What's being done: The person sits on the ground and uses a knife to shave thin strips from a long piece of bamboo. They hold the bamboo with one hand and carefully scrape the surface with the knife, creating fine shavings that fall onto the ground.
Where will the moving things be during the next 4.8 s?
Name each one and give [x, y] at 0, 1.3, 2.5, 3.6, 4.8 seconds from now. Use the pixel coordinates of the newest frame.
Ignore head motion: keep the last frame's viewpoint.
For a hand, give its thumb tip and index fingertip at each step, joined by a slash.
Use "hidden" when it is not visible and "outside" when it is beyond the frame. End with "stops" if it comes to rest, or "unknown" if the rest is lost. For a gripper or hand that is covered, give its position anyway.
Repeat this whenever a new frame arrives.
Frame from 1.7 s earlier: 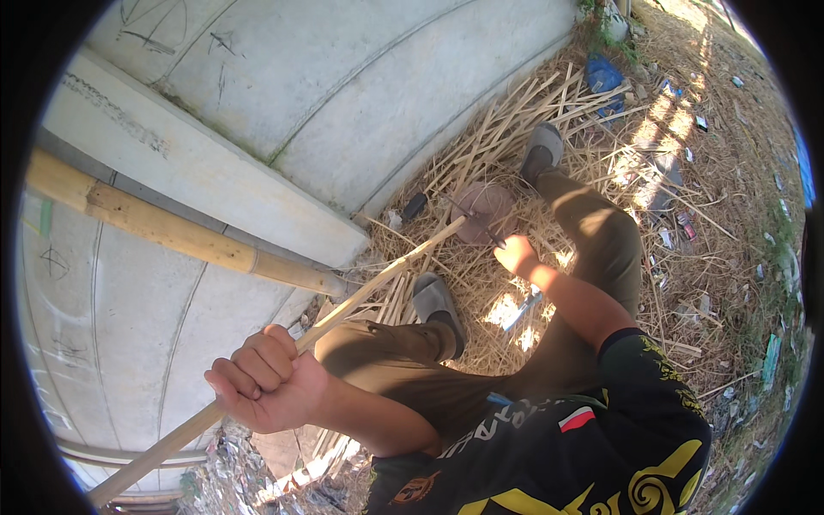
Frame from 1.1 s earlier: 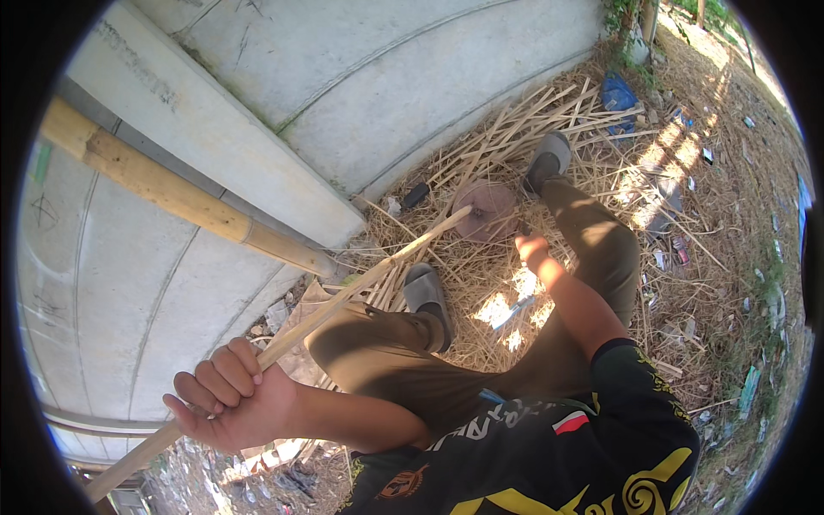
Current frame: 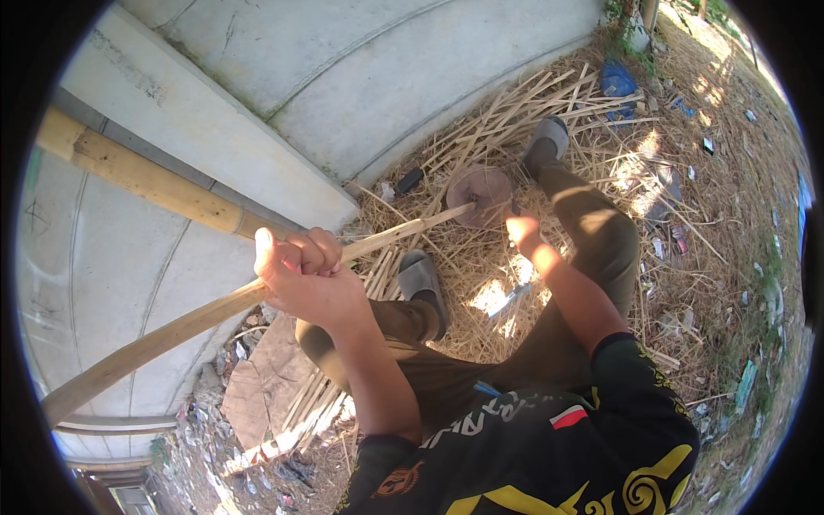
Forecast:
long bamboo strip: [257, 291] [273, 237] [245, 213] [266, 131] [248, 184]
large black-bladed knife: [514, 210] [452, 202] [465, 214] [462, 199] [459, 144]
left hand: [259, 236]/[292, 281] [272, 256]/[346, 207] [270, 226]/[329, 198] [292, 158]/[349, 143] [257, 198]/[313, 177]
right hand: [505, 209]/[505, 221] [467, 231]/[477, 239] [467, 232]/[475, 245] [465, 213]/[474, 233] [475, 186]/[481, 205]

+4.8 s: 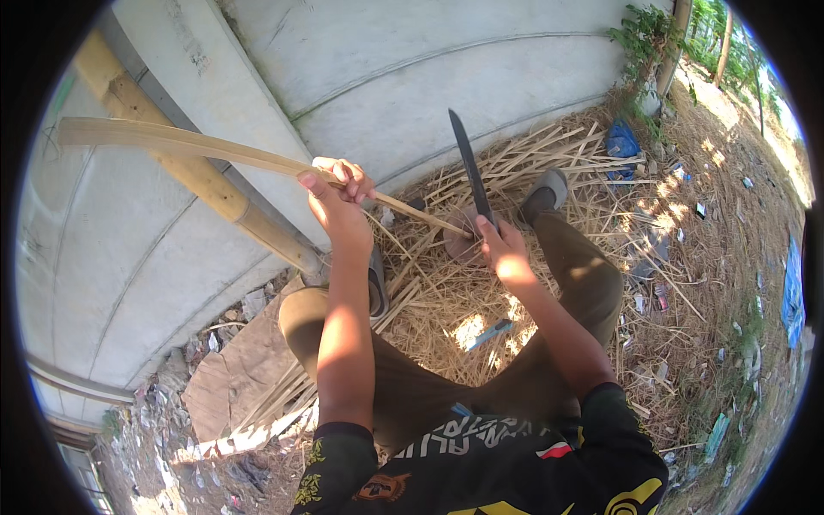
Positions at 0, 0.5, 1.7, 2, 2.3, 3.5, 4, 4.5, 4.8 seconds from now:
long bamboo strip: [286, 166] [273, 182] [284, 147] [280, 155] [291, 134] [267, 154] [269, 194] [267, 198] [266, 189]
large black-bladed knife: [474, 178] [466, 181] [576, 151] [461, 205] [463, 228] [465, 238] [493, 168] [471, 197] [558, 198]
left hand: [294, 180]/[344, 177] [271, 196]/[318, 190] [301, 168]/[354, 172] [292, 175]/[347, 176] [308, 164]/[362, 172] [290, 178]/[340, 173] [329, 171]/[322, 208] [315, 163]/[309, 203] [325, 155]/[318, 202]
right hand: [482, 219]/[483, 238] [475, 218]/[483, 234] [515, 210]/[516, 218] [475, 245]/[479, 255] [489, 255]/[493, 263] [475, 280]/[479, 284] [509, 229]/[522, 238] [481, 244]/[487, 251] [506, 235]/[505, 246]

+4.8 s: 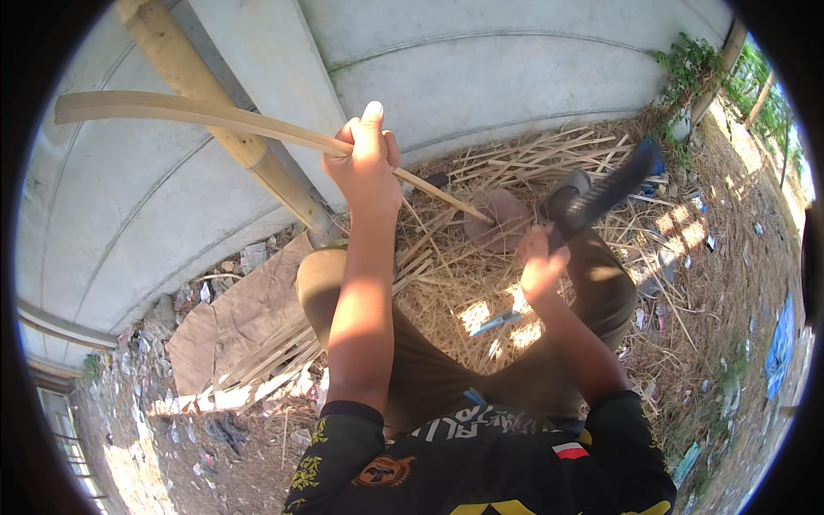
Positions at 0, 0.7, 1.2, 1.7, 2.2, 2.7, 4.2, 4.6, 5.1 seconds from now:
long bamboo strip: [303, 136] [304, 144] [293, 144] [298, 132] [301, 135] [311, 123] [288, 147] [292, 143] [285, 149]
large black-bladed knife: [596, 202] [492, 213] [482, 237] [490, 245] [493, 240] [555, 211] [683, 171] [608, 107] [641, 117]
left hand: [377, 110]/[360, 160] [379, 109]/[367, 158] [364, 115]/[354, 162] [375, 99]/[371, 150] [347, 108]/[369, 155] [353, 101]/[362, 150] [354, 119]/[368, 114] [329, 117]/[361, 102] [316, 113]/[337, 116]
right hand: [538, 228]/[536, 239] [498, 258]/[506, 270] [486, 282]/[492, 288] [486, 289]/[494, 295] [500, 268]/[509, 275] [540, 241]/[545, 251] [569, 186]/[570, 206] [547, 172]/[555, 195] [574, 161]/[580, 183]

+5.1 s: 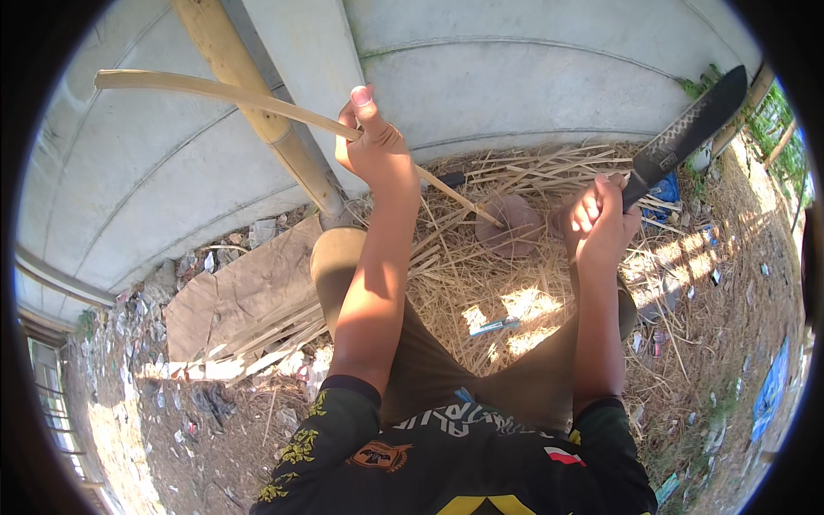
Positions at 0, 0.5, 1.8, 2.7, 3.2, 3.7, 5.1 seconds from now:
long bamboo strip: [319, 121] [324, 117] [349, 97] [367, 97] [355, 110] [411, 131] [358, 127]
large black-bladed knife: [672, 144] [610, 120] [515, 236] [495, 223] [502, 237] [495, 229] [497, 250]
left hand: [356, 90]/[375, 97] [356, 90]/[375, 96] [412, 75]/[413, 94] [414, 80]/[417, 138] [419, 89]/[414, 143] [462, 102]/[450, 160] [413, 104]/[401, 145]
right hand: [601, 176]/[605, 200] [558, 194]/[567, 215] [510, 269]/[513, 277] [494, 258]/[499, 267] [501, 254]/[504, 263] [491, 245]/[500, 258] [490, 262]/[491, 272]

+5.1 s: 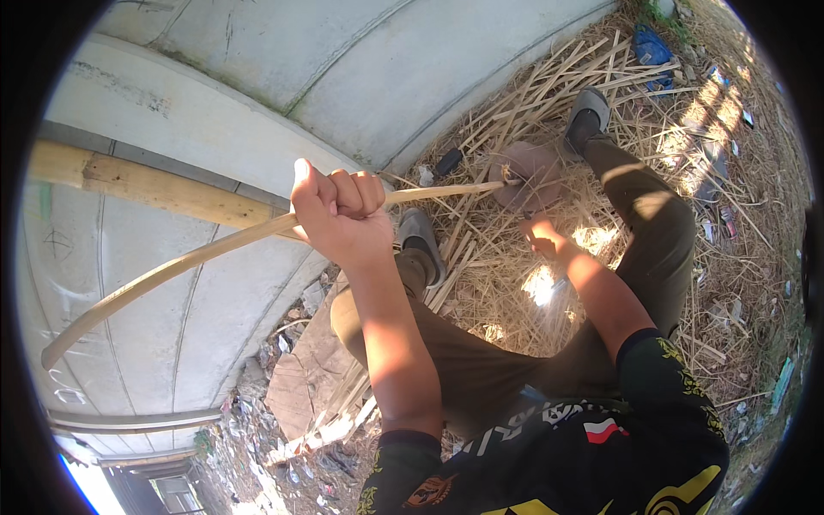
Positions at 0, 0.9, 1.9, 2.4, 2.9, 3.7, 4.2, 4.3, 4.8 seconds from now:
long bamboo strip: [270, 228] [303, 273] [325, 277] [346, 288] [352, 250] [349, 247] [321, 249] [315, 250] [273, 143]
large black-bladed knife: [523, 210] [505, 171] [487, 156] [567, 174] [548, 175] [524, 189] [518, 185] [509, 178] [542, 70]
left hand: [301, 169]/[322, 210] [150, 321]/[196, 351] [152, 407]/[192, 420] [161, 449]/[202, 457] [224, 276]/[278, 299] [226, 300]/[310, 265] [266, 279]/[348, 237] [266, 268]/[345, 241] [297, 94]/[300, 149]
right hand: [523, 226]/[528, 234] [502, 215]/[512, 221] [488, 209]/[509, 221] [555, 191]/[552, 203] [562, 169]/[561, 178] [525, 186]/[530, 198] [510, 192]/[517, 207] [505, 202]/[511, 215] [521, 127]/[527, 144]

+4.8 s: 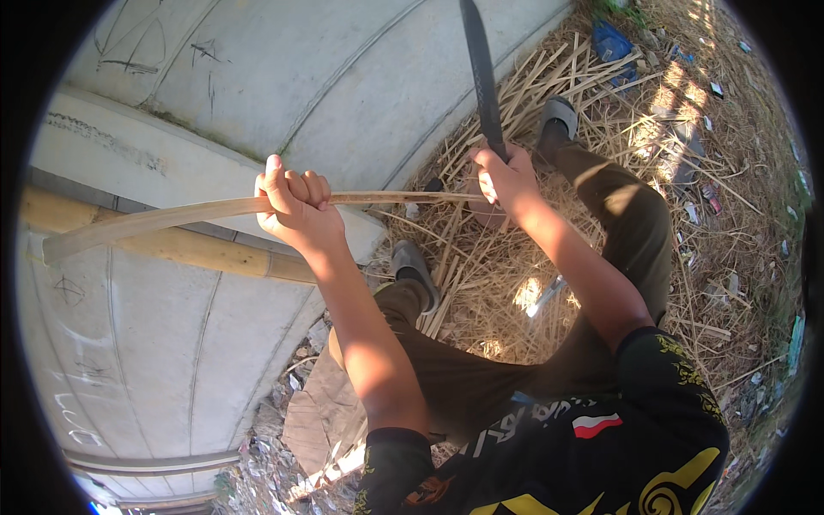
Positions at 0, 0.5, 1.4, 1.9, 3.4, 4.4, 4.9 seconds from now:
long bamboo strip: [257, 203] [257, 204] [265, 232] [264, 223] [248, 239] [259, 232] [259, 230]
large black-bladed knife: [487, 97] [484, 78] [471, 189] [492, 207] [487, 204] [478, 217] [469, 215]
left hand: [271, 160]/[281, 206] [276, 160]/[282, 203] [268, 197]/[283, 231] [269, 186]/[288, 219] [240, 239]/[279, 225] [258, 202]/[286, 231] [270, 207]/[294, 232]
right hand: [475, 155]/[483, 169] [479, 138]/[494, 150] [495, 221]/[504, 224] [488, 223]/[500, 226] [497, 226]/[507, 237] [502, 245]/[510, 253] [495, 241]/[504, 248]

